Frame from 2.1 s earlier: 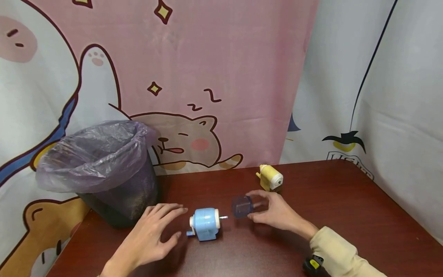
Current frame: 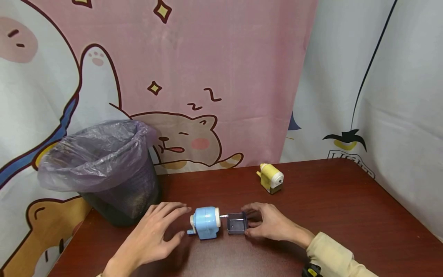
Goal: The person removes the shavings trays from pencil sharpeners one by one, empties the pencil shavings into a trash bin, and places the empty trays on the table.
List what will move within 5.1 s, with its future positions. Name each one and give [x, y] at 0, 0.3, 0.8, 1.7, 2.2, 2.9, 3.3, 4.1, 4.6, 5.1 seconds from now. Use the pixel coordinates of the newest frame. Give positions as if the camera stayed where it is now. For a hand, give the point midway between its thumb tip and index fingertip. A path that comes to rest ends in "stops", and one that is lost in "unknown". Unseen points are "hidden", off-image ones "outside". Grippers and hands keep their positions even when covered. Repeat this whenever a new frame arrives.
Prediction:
yellow pencil sharpener: [271, 177] [271, 177] [271, 177] [271, 177] [273, 179] [270, 180] [270, 180] [272, 177] [271, 182] [271, 186]
left hand: [191, 222] [198, 217] [225, 210] [272, 175] [278, 177] [277, 177] [278, 178] [281, 175] [282, 181] [284, 185]
right hand: [248, 222] [252, 218] [269, 213] [288, 196] [288, 190] [286, 185] [286, 184] [286, 180] [281, 185] [278, 188]

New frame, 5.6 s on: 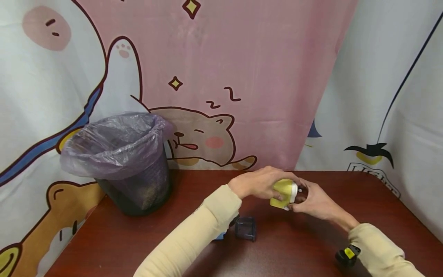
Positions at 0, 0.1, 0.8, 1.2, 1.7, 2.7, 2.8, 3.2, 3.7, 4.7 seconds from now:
yellow pencil sharpener: [284, 193] [282, 192] [262, 188] [254, 187] [244, 185] [240, 187] stops
left hand: [298, 192] [296, 193] [276, 187] [267, 187] [258, 184] [252, 185] stops
right hand: [292, 197] [291, 197] [272, 192] [264, 191] [255, 189] [252, 191] [252, 191] [252, 191] [254, 189] [255, 193]

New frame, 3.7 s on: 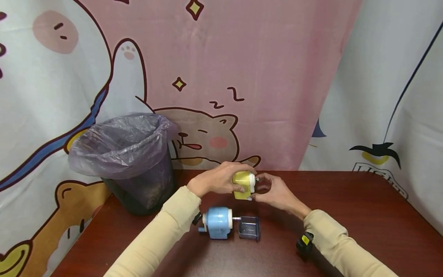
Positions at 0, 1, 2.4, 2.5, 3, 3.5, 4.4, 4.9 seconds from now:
right hand: [257, 189] [258, 193] [260, 193] [260, 193] [260, 194] [261, 194] stops

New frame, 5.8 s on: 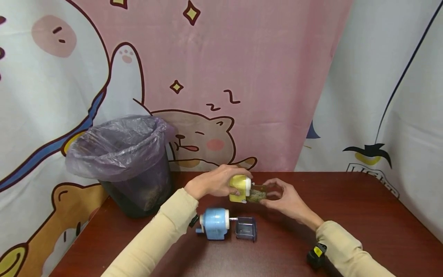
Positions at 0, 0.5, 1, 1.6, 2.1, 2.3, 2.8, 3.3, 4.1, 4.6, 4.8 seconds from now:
yellow pencil sharpener: [239, 188] [249, 185] [268, 190] [281, 203] [280, 203] [277, 201] stops
translucent yellow shavings tray: [257, 194] [279, 193] [307, 192] [315, 192] [315, 190] [316, 189] [311, 182] [302, 179] [292, 181] [289, 181] [287, 180]
left hand: [252, 187] [262, 184] [280, 190] [292, 202] [293, 203] [283, 196] [250, 189] [218, 192] [158, 159] [129, 148] [128, 153]
right hand: [267, 195] [289, 192] [319, 192] [328, 192] [328, 191] [329, 190] [325, 184] [315, 179] [304, 180] [302, 180] [300, 179]

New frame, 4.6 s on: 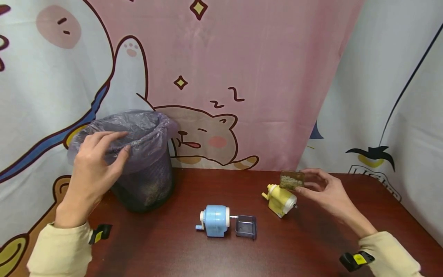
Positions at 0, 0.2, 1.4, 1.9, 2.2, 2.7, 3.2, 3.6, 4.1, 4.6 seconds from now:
translucent yellow shavings tray: [291, 181] [289, 180] [273, 167] [264, 162] [257, 158] [246, 152] [228, 146] [218, 143] [205, 139] [194, 133]
left hand: [132, 143] [131, 148] [136, 151] [137, 150] stops
right hand: [304, 181] [303, 180] [284, 166] [275, 160] [268, 156] [257, 151] [240, 144] [228, 142] [213, 137] [203, 130]

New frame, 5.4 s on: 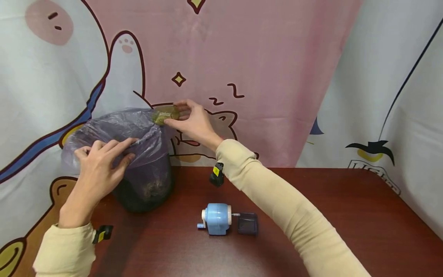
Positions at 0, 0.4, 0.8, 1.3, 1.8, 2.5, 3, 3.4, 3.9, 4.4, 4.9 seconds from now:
translucent yellow shavings tray: [165, 115] [157, 113] [153, 115] [152, 116] [151, 116] [149, 117] [145, 114] [143, 113] [141, 114] [138, 116] [144, 114]
right hand: [173, 112] [165, 110] [160, 113] [155, 114] [152, 114] [150, 114] [149, 118] [149, 118] [145, 118] [144, 122] [148, 118]

